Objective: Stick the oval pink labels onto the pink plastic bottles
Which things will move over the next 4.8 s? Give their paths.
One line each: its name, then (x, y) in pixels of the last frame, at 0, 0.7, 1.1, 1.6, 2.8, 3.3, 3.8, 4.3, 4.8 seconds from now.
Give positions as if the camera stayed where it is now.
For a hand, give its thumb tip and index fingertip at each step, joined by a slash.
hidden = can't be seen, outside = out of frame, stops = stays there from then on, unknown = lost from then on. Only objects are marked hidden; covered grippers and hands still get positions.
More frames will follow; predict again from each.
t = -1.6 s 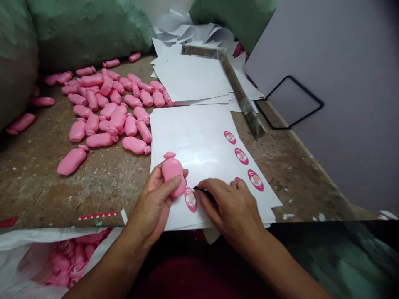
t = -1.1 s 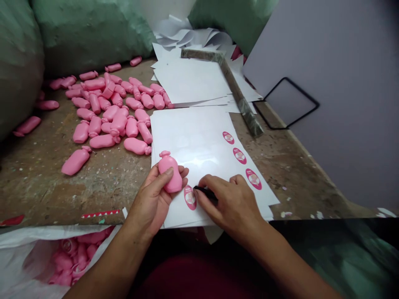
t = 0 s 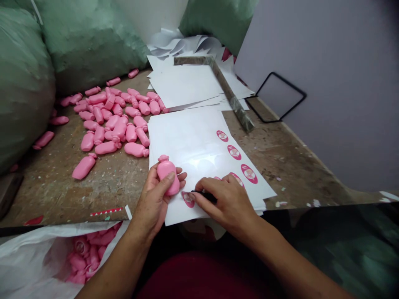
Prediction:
pink plastic bottle: (168, 176) (186, 188) (187, 189) (186, 187) hidden hidden hidden hidden hidden
pink plastic bottle: (135, 149) (135, 149) (135, 149) (135, 149) (135, 149) (135, 148) (175, 166) (188, 165) (188, 165)
small black blade tool: (206, 196) (222, 193) (222, 192) (222, 192) (236, 156) (227, 168) (235, 187) (222, 187) (219, 185)
white label backing sheet: (199, 163) (199, 163) (199, 163) (199, 163) (199, 163) (199, 163) (190, 161) stops
left hand: (176, 171)/(168, 162) (169, 167)/(189, 166) (171, 168)/(190, 166) (192, 178)/(190, 166) (67, 228)/(63, 206) (135, 152)/(140, 147) (189, 171)/(183, 161) (194, 160)/(190, 156) (192, 159)/(191, 154)
right hand: (192, 190)/(198, 197) (194, 187)/(199, 195) (195, 186)/(202, 195) (196, 186)/(201, 193) (232, 160)/(232, 162) (230, 165)/(228, 173) (227, 184)/(223, 186) (215, 181)/(213, 186) (212, 180)/(211, 185)

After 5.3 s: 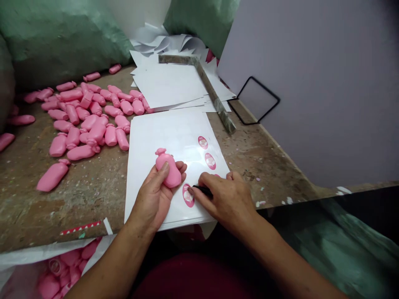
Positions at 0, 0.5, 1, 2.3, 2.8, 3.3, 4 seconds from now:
pink plastic bottle: (168, 169) (186, 187) (185, 193) (99, 232) hidden hidden hidden
pink plastic bottle: (53, 176) (53, 176) (53, 176) (53, 176) (85, 173) (123, 170) (184, 176)
oval pink label: (188, 195) (194, 202) (191, 205) (93, 243) hidden hidden hidden
small black blade tool: (203, 190) (226, 192) (219, 195) (226, 183) (231, 177) (224, 180) (220, 194)
left hand: (168, 162)/(170, 159) (175, 168)/(189, 164) (166, 173)/(192, 171) (106, 265)/(106, 204) unknown
right hand: (192, 186)/(201, 192) (201, 188)/(204, 197) (196, 191)/(201, 201) (202, 182)/(208, 175) (221, 178)/(218, 178) (227, 179)/(224, 188) (213, 188)/(213, 193)

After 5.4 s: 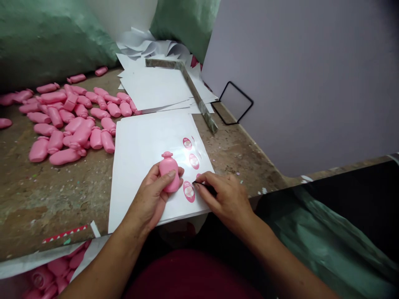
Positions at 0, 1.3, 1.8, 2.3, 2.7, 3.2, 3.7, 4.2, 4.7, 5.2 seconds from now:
pink plastic bottle: (169, 173) hidden hidden (179, 182) (168, 176) (166, 173) (166, 172) (166, 172) (168, 172) (195, 232)
small black blade tool: (206, 187) hidden hidden (199, 181) (202, 185) (206, 194) (204, 197) (206, 199) (213, 188) (202, 205)

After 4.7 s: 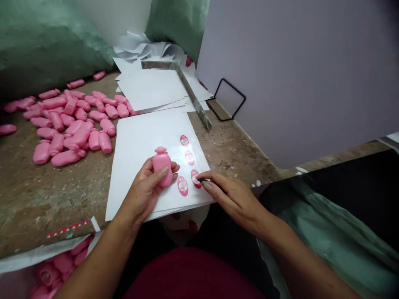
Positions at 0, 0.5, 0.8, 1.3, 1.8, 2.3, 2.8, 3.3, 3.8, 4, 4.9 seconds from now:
pink plastic bottle: (162, 167) (186, 221) (186, 223) (184, 223) (184, 224) (166, 204) (181, 209) (181, 201) stops
oval pink label: (183, 186) (183, 186) (183, 186) (183, 186) (183, 186) (179, 181) (203, 195) (194, 215) (187, 210) stops
small black blade tool: (206, 181) (196, 198) (193, 198) (193, 196) (189, 198) (205, 193) (229, 185) (218, 198) (213, 197) stops
left hand: (170, 164)/(167, 158) (175, 223)/(192, 210) (177, 222)/(192, 209) (172, 222)/(190, 208) (173, 223)/(189, 210) (175, 212)/(179, 190) (193, 221)/(191, 198) (176, 189)/(182, 178) (166, 187)/(184, 178) (165, 185)/(186, 177) (177, 191)/(182, 177)
right hand: (201, 183)/(195, 181) (198, 196)/(193, 197) (197, 194)/(194, 199) (196, 195)/(192, 196) (194, 197)/(184, 195) (206, 193)/(187, 185) (205, 185)/(209, 189) (195, 196)/(200, 209) (192, 196)/(195, 206) stops

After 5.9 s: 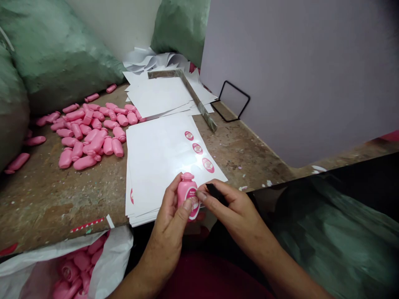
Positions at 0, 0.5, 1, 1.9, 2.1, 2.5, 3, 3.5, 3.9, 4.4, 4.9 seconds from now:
pink plastic bottle: (188, 197) (190, 200) (188, 206) hidden hidden hidden hidden hidden hidden hidden hidden
pink plastic bottle: (117, 147) (117, 147) (117, 147) (117, 147) (115, 147) (123, 153) (201, 191) (203, 194) (203, 194) (204, 194) (185, 171)
oval pink label: (208, 164) (208, 164) (208, 164) (208, 164) (208, 164) (208, 164) (208, 164) (208, 164) (208, 164) (208, 164) (199, 169)
small black blade tool: (216, 194) (222, 190) (221, 186) (239, 165) (229, 177) (217, 185) (214, 169) (211, 168) (213, 167) (211, 167) (211, 173)
left hand: (189, 197)/(184, 176) (196, 203)/(187, 178) (179, 196)/(190, 183) (103, 159)/(100, 151) (118, 143)/(115, 141) (121, 150)/(122, 144) (193, 197)/(204, 181) (192, 197)/(206, 178) (191, 197)/(205, 181) (191, 198)/(205, 179) (193, 173)/(195, 172)
right hand: (197, 191)/(202, 204) (198, 192)/(203, 188) (201, 185)/(204, 186) (228, 168)/(225, 162) (223, 175)/(217, 169) (210, 185)/(204, 178) (209, 167)/(206, 169) (207, 165)/(204, 169) (209, 164)/(207, 167) (207, 164)/(205, 169) (205, 172)/(198, 168)

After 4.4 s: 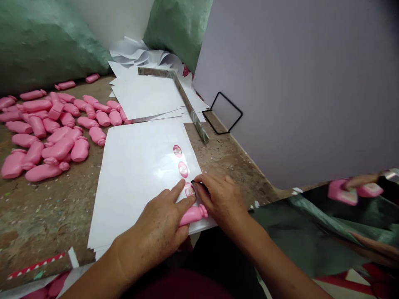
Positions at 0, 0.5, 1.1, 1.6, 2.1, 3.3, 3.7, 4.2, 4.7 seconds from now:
pink plastic bottle: (192, 214) (173, 190) (174, 201) (181, 220) (182, 219) (179, 216) (179, 216) outside hidden
oval pink label: (190, 192) (192, 197) (221, 238) (196, 277) (199, 271) (195, 251) (191, 245) hidden hidden
small black blade tool: (201, 186) (202, 193) (231, 205) (214, 223) (215, 220) (212, 215) (215, 211) (217, 204) (216, 187)
left hand: (179, 222)/(195, 199) (184, 199)/(186, 194) (191, 210)/(184, 190) (163, 198)/(189, 197) (169, 201)/(189, 197) (194, 222)/(186, 194) (201, 237)/(183, 195) outside/(19, 271) (43, 179)/(54, 166)
right hand: (198, 182)/(195, 187) (195, 192)/(188, 186) (206, 207)/(211, 202) (193, 224)/(202, 208) (195, 222)/(205, 205) (194, 217)/(194, 210) (197, 214)/(196, 209) (201, 202)/(198, 196) (209, 191)/(201, 186)

